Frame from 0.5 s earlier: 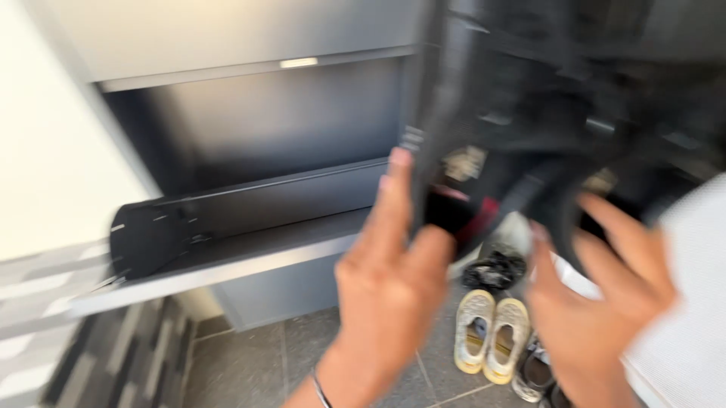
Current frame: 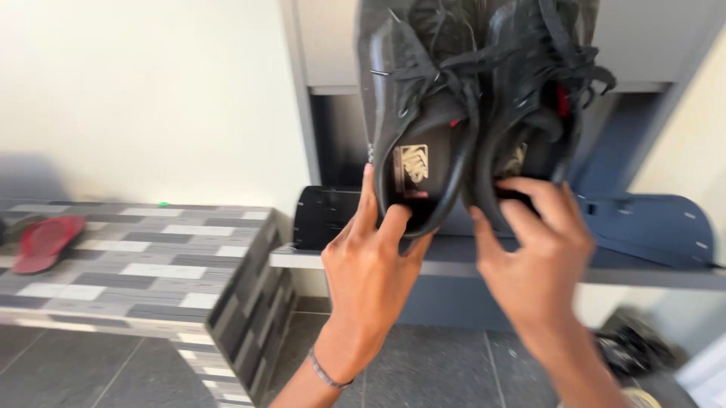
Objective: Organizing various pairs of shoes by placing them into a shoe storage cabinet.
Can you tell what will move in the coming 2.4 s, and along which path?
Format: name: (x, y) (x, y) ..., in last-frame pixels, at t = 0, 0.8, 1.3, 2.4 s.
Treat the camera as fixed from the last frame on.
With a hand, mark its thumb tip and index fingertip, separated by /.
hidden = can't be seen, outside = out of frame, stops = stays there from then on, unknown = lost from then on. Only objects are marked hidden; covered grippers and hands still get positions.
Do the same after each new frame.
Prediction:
black lace-up sneaker: (420, 102) (366, 221) (361, 230) (339, 224)
black lace-up sneaker: (533, 96) (432, 197) (411, 227) (376, 238)
left hand: (421, 230)/(393, 227) (378, 229)/(338, 218) (371, 229)/(338, 218) (405, 340)/(403, 304)
right hand: (482, 209)/(496, 195) (427, 203)/(440, 190) (394, 226)/(409, 215) (683, 325)/(635, 303)

